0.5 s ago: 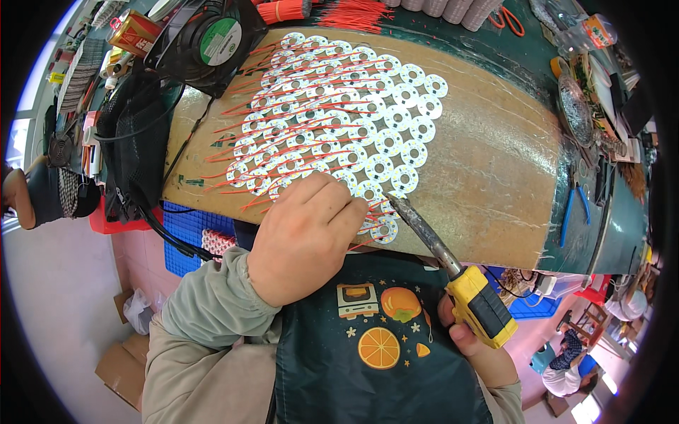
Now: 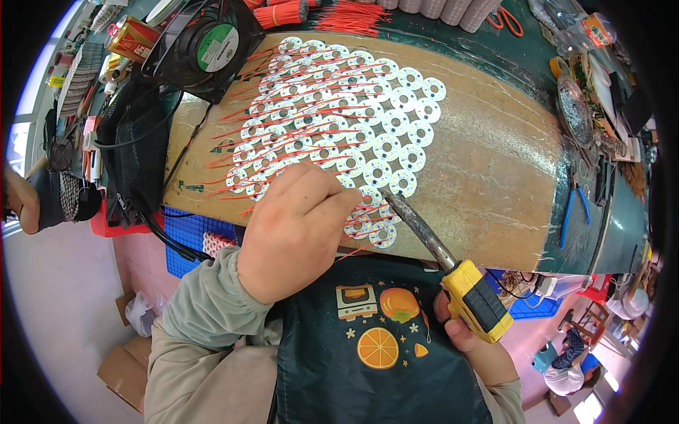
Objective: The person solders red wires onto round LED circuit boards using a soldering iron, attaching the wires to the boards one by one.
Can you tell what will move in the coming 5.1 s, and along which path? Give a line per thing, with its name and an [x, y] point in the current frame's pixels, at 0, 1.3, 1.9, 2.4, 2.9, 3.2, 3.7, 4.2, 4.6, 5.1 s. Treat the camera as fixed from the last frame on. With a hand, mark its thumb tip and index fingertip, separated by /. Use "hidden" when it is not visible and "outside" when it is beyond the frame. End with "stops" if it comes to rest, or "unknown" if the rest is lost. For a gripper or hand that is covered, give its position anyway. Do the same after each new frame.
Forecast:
yellow and black soldering iron: [463, 283] [462, 283] [473, 267] [459, 267] [457, 266] [459, 268] [457, 266] [463, 267] [469, 268] [463, 273]
left hand: [336, 210]/[353, 197] [340, 221]/[354, 202] [338, 195]/[354, 183] [345, 189]/[368, 179] [345, 191]/[366, 179] unknown
right hand: [434, 323]/[444, 321] [435, 323]/[441, 320] [447, 314]/[447, 304] [431, 307]/[439, 309] [427, 306]/[437, 307] [427, 308]/[437, 310] [429, 306]/[436, 306] [433, 308]/[442, 310] [440, 307]/[441, 306] [437, 311]/[442, 312]

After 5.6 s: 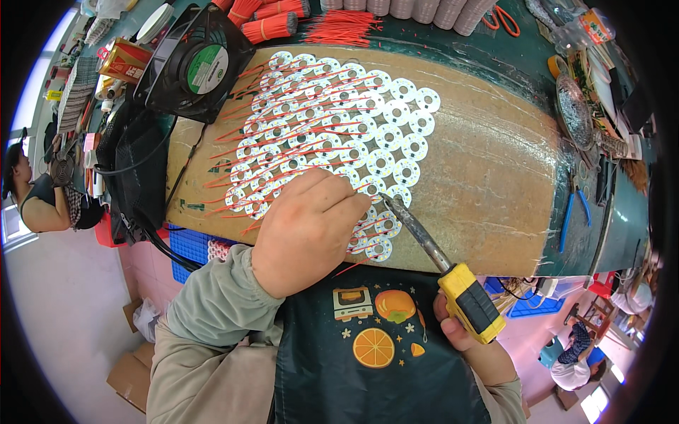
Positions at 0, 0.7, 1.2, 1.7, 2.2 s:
yellow and black soldering iron: [457, 283] [456, 284] [479, 270] [472, 257] [471, 255]
right hand: [434, 323]/[441, 315] [428, 323]/[441, 306] [447, 329]/[449, 302] [446, 311]/[452, 304] [445, 307]/[453, 306]

